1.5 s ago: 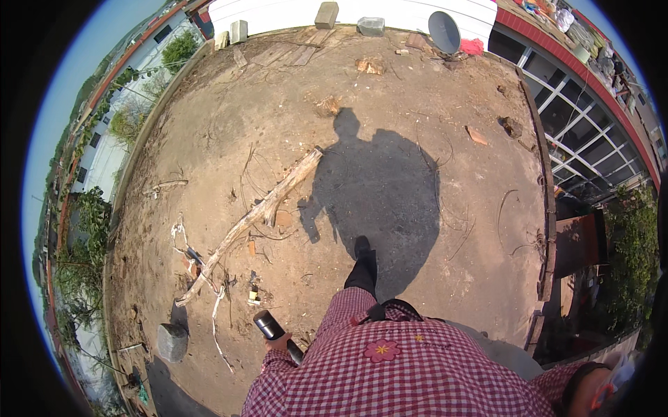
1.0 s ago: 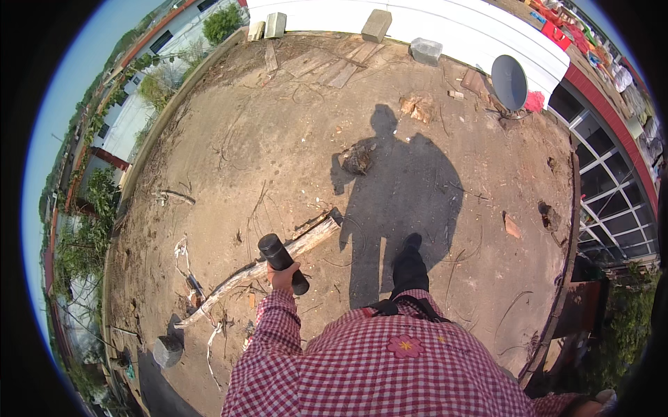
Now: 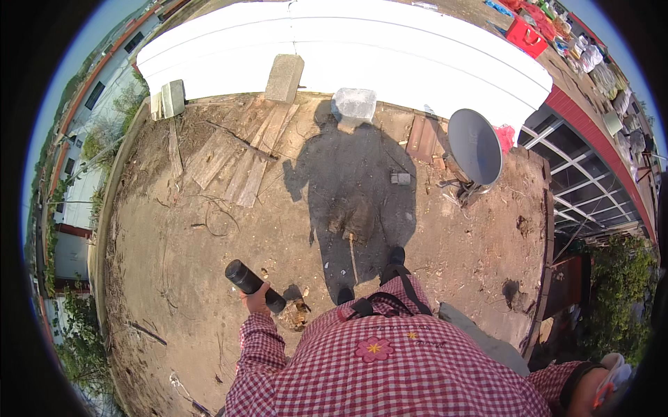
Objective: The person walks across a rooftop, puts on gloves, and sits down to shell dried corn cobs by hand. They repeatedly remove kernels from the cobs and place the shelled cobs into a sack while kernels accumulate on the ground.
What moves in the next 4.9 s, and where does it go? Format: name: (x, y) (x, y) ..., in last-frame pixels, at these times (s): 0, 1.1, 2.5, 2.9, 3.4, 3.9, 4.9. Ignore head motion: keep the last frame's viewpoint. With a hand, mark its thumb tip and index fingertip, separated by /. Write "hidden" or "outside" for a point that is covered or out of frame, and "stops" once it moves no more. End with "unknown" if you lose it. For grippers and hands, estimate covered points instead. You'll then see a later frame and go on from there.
black thermos bottle: (256, 286) (255, 99) outside outside outside outside outside
gray-green woven sack: (485, 340) (406, 11) outside outside outside outside outside
left hand: (267, 285)/(250, 281) (266, 98)/(252, 99) outside outside outside outside outside
right hand: (581, 410)/(601, 383) outside outside outside outside outside outside

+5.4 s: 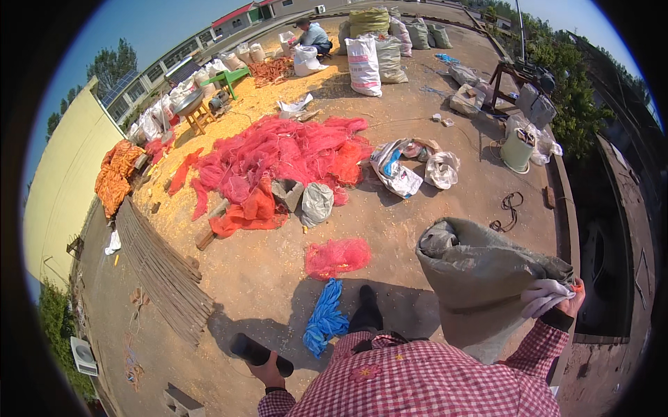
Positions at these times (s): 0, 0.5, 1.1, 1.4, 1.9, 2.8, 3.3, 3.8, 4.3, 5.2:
black thermos bottle: (260, 354) (285, 184) (287, 142) (293, 110) (298, 88) (281, 65) (276, 57) (277, 54) (280, 47) (296, 37)
gray-green woven sack: (485, 284) (473, 194) (422, 105) (410, 80) (372, 83) (330, 72) (326, 64) (337, 62) (338, 45) (340, 61)
white work glove with orange cuff: (546, 296) (537, 193) (444, 79) (427, 63) (381, 58) (340, 47) (332, 46) (342, 42) (341, 26) (341, 47)
left hand: (275, 353)/(252, 348) (300, 185)/(285, 182) (299, 140)/(283, 141) (301, 110)/(289, 110) (307, 87)/(295, 89) (288, 64)/(279, 66) (281, 56)/(272, 58) (283, 53)/(276, 56) (285, 46)/(278, 48) (301, 37)/(296, 38)
right hand: (577, 274)/(572, 270) (560, 165)/(553, 164) (454, 63)/(449, 63) (435, 48)/(432, 48) (384, 51)/(382, 52) (343, 41)/(341, 42) (335, 41)/(334, 41) (345, 37)/(345, 37) (344, 20)/(343, 21) (345, 43)/(344, 44)

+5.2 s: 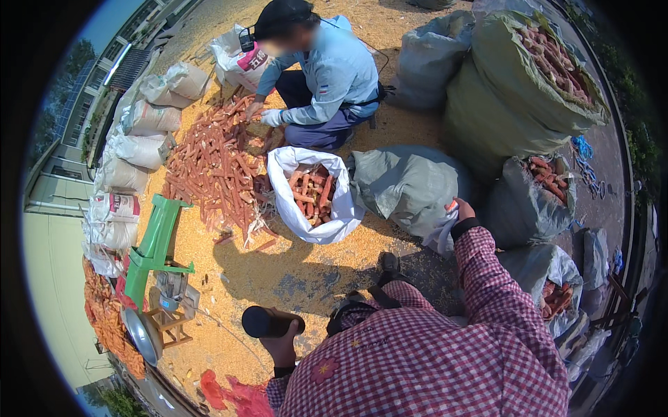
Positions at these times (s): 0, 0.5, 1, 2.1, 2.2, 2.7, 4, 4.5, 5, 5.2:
black thermos bottle: (270, 322) (278, 310) (366, 333) (478, 287) (475, 273) (479, 253) hidden hidden hidden hidden
white work glove with orange cuff: (441, 231) (424, 307) hidden hidden hidden hidden (476, 264) (426, 307) (402, 290) (406, 280)
left hand: (296, 323)/(268, 308) (304, 321)/(288, 301) (371, 341)/(368, 308) (364, 303)/(368, 287) (348, 319)/(347, 306) (372, 342)/(364, 337) (437, 279)/(435, 274) (415, 307)/(412, 299) (379, 293)/(368, 288) (411, 301)/(397, 290)
right hand: (454, 194)/(449, 197) (424, 277)/(425, 272) (360, 360)/(367, 318) (468, 295)/(483, 283) (471, 282)/(483, 273) (477, 256)/(487, 256) (499, 236)/(490, 236) (450, 277)/(439, 268) (423, 300)/(417, 280) (419, 306)/(413, 289)

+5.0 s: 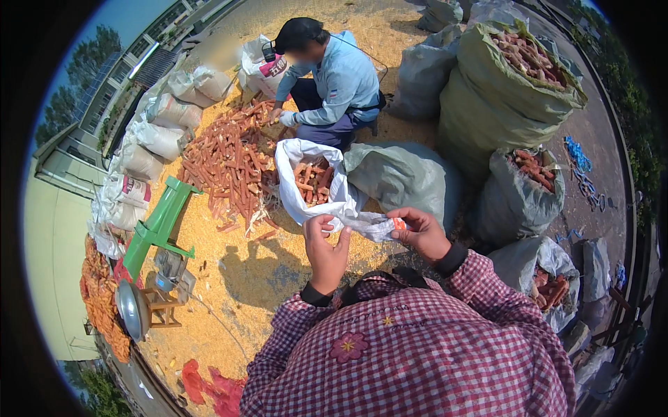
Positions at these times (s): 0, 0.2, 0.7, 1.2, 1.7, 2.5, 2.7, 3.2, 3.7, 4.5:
white work glove with orange cuff: (371, 225) (374, 216) (383, 238) (375, 258) (358, 248) (373, 222) (378, 230) (393, 244) (379, 242) hidden
left hand: (349, 226)/(339, 222) (379, 237)/(368, 230) (386, 251)/(380, 248) (373, 261)/(367, 259) (368, 266)/(360, 264) (399, 260)/(391, 258) (407, 263)/(399, 260) (409, 280)/(403, 273) (393, 280)/(388, 278) (347, 220)/(349, 221)
right hand: (391, 237)/(385, 216) (387, 245)/(380, 223) (396, 242)/(395, 235) (382, 256)/(379, 247) (374, 257)/(373, 261) (382, 207)/(358, 202) (391, 217)/(374, 217) (380, 238)/(371, 242) (373, 221)/(369, 224) (364, 163)/(365, 161)

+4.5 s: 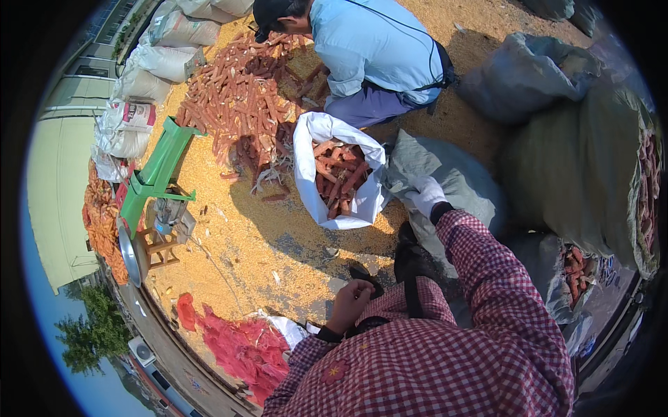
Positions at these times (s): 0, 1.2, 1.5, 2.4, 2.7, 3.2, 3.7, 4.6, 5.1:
gray-green woven sack: (444, 193) (473, 222) (467, 235) (440, 275) (426, 285) (382, 316) (264, 410) (285, 346) (285, 346)
frayed gray woven sack: hidden hidden (449, 207) (511, 371) (552, 389) outside outside outside (269, 369)
left hand: (367, 289)/(369, 287) (425, 275)/(431, 273) (425, 308)/(431, 303) (397, 340)/(395, 334) (385, 339)/(385, 336) (312, 356)/(312, 349) outside (303, 379)/(301, 370) (291, 376)/(278, 363)
right hand: (410, 196)/(413, 188) (458, 249)/(454, 231) (443, 233)/(451, 230) (580, 404)/(584, 391) unknown

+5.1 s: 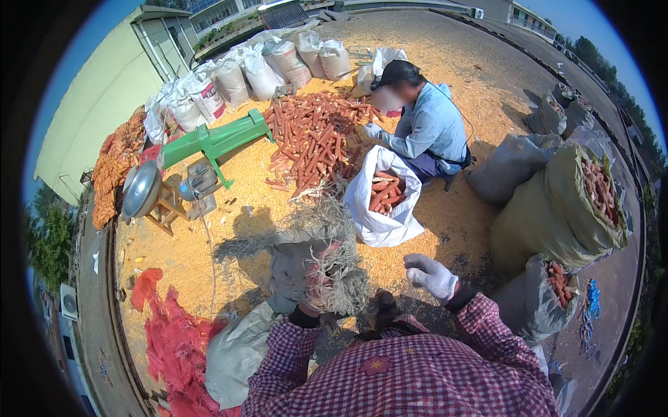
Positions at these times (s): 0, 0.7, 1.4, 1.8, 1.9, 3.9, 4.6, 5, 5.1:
frayed gray woven sack: (308, 255) (332, 244) (213, 205) (162, 201) (150, 204) (93, 227) (88, 192) (102, 182) (104, 180)
left hand: (329, 270)/(325, 247) (302, 244)/(311, 238) (194, 215)/(203, 208) (137, 224)/(142, 219) (131, 225)/(136, 218) (98, 244)/(100, 242) (84, 200)/(85, 199) (104, 188)/(105, 188) (103, 184)/(104, 186)
right hand: (406, 273)/(403, 262) (335, 233)/(323, 238) (228, 186)/(223, 193) (197, 175)/(201, 180) (184, 174)/(191, 178) (87, 214)/(87, 214) (94, 180)/(92, 183) (102, 166)/(100, 168) (106, 166)/(106, 168)

